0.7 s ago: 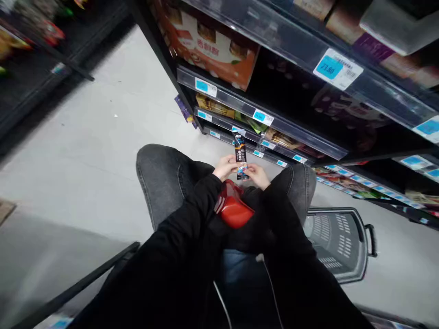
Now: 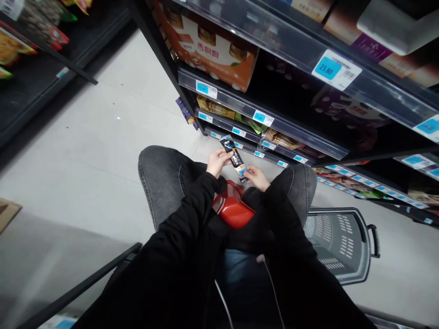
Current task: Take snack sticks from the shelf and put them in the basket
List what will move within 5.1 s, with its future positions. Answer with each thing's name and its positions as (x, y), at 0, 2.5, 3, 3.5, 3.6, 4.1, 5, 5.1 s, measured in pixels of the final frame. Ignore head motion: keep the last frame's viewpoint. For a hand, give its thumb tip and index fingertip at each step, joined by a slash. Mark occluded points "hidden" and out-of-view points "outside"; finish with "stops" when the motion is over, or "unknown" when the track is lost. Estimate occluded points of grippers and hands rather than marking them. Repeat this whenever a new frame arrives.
black and blue snack stick packets: hidden hidden hidden (296, 141) (290, 154) (295, 165) (299, 184) (298, 184)
left hand: (234, 152)/(231, 152) outside unknown

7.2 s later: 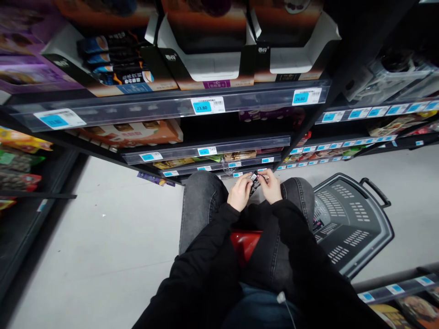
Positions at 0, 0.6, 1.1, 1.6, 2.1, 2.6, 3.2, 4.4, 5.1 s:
black and blue snack stick packets: (253, 186) (257, 195) (247, 185) (247, 183) (245, 183) (242, 179) (242, 180) (239, 173) (246, 172)
left hand: (252, 185)/(254, 183) (261, 195)/(257, 193) (250, 183)/(247, 181) (247, 181)/(245, 180) (249, 186)/(244, 178) (245, 180)/(240, 174) (249, 182)/(241, 177) (253, 186)/(250, 179) (253, 189)/(251, 182)
right hand: (258, 176)/(258, 175) (258, 176)/(257, 178) (251, 189)/(252, 185) (249, 189)/(251, 189) (248, 189)/(248, 189) (249, 186)/(249, 188) (251, 183)/(248, 187) (249, 183)/(250, 180) (254, 181)/(251, 180)

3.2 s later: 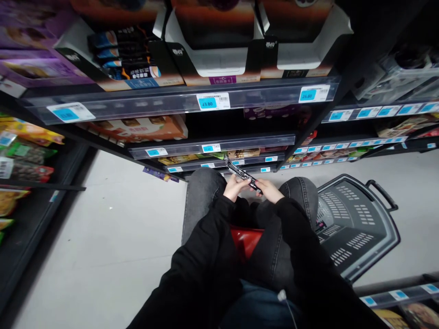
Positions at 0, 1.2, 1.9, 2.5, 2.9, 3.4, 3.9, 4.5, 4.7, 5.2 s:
black and blue snack stick packets: (245, 177) (242, 170) (249, 170) (257, 166) (260, 169) (267, 178) (269, 185) (268, 190) (269, 187) (264, 191)
left hand: (251, 180)/(244, 175) (256, 184)/(253, 177) (256, 187)/(254, 180) (261, 189)/(258, 178) (263, 193)/(258, 187) (263, 203)/(260, 198) (262, 210)/(260, 204) (262, 216)/(264, 209) (268, 199)/(266, 197) (265, 193)/(259, 196)
right hand: (254, 181)/(251, 184) (252, 180)/(253, 178) (257, 179)/(254, 178) (260, 175)/(259, 178) (257, 178)/(260, 176) (264, 172)/(265, 173) (273, 168)/(274, 173) (276, 164)/(274, 173) (276, 164)/(276, 174) (270, 166)/(272, 178)

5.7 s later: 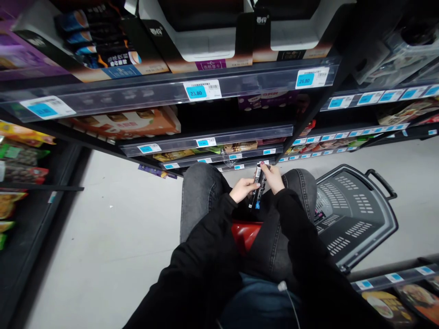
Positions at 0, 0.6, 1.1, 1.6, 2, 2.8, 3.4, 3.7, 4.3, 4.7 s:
black and blue snack stick packets: (258, 186) (253, 181) (242, 169) (241, 168) (250, 165) (260, 174) (262, 173) (259, 172) (265, 170) (269, 176)
left hand: (262, 185)/(258, 191) (257, 182)/(254, 181) (249, 173)/(242, 169) (239, 166)/(237, 166) (239, 167)/(235, 167) (262, 191)/(259, 189) (266, 193)/(262, 189) (264, 185)/(260, 183) (265, 186)/(263, 183) (268, 190)/(266, 189)
right hand: (260, 162)/(258, 173) (254, 167)/(254, 170) (248, 179)/(251, 178) (251, 171)/(253, 173) (265, 161)/(268, 165) (265, 164)/(269, 161) (263, 164)/(266, 163) (259, 168)/(261, 163) (270, 161)/(270, 164) (280, 158)/(279, 163)

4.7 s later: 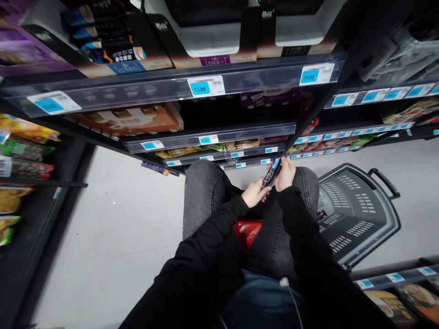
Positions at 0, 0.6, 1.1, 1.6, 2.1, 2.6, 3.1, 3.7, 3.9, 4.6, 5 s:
black and blue snack stick packets: (272, 174) (259, 169) (265, 167) (271, 171) (372, 213) hidden hidden hidden hidden hidden hidden
left hand: (270, 187)/(268, 186) (263, 176)/(258, 179) (267, 188)/(266, 174) (267, 195)/(268, 183) (260, 175)/(257, 175) (253, 195)/(255, 194) (248, 170)/(251, 168) (117, 26)/outside (138, 23)/outside (126, 13)/outside unknown
right hand: (283, 156)/(281, 161) (257, 169)/(259, 159) (266, 162)/(268, 157) (280, 153)/(282, 154) (404, 224)/(411, 235) unknown

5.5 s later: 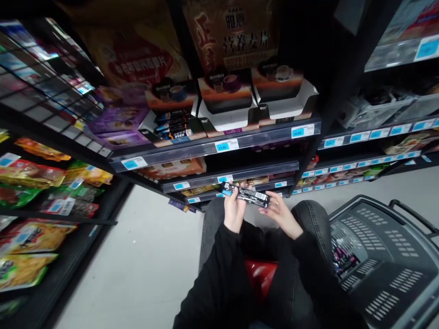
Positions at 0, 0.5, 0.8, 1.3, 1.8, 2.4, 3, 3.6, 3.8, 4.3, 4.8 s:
black and blue snack stick packets: (245, 195) (261, 201) (269, 206) (269, 206) (269, 208) (269, 212) (267, 219) (271, 230) (272, 226) (274, 225) (272, 219)
left hand: (238, 187)/(235, 179) (250, 205)/(243, 190) (259, 213)/(259, 205) (256, 207)/(257, 204) (263, 214)/(262, 204) (267, 216)/(269, 211) (267, 216)/(267, 209) (277, 233)/(275, 228) (278, 228)/(275, 224) (279, 230)/(276, 227) (276, 221)/(273, 218)
right hand: (265, 211)/(267, 194) (283, 201)/(285, 190) (290, 200)/(291, 192) (290, 199)/(290, 194) (284, 200)/(286, 202) (278, 201)/(280, 205) (278, 203)/(279, 206) (274, 204)/(276, 200) (272, 208)/(273, 201) (273, 204)/(277, 208) (268, 209)/(270, 200)

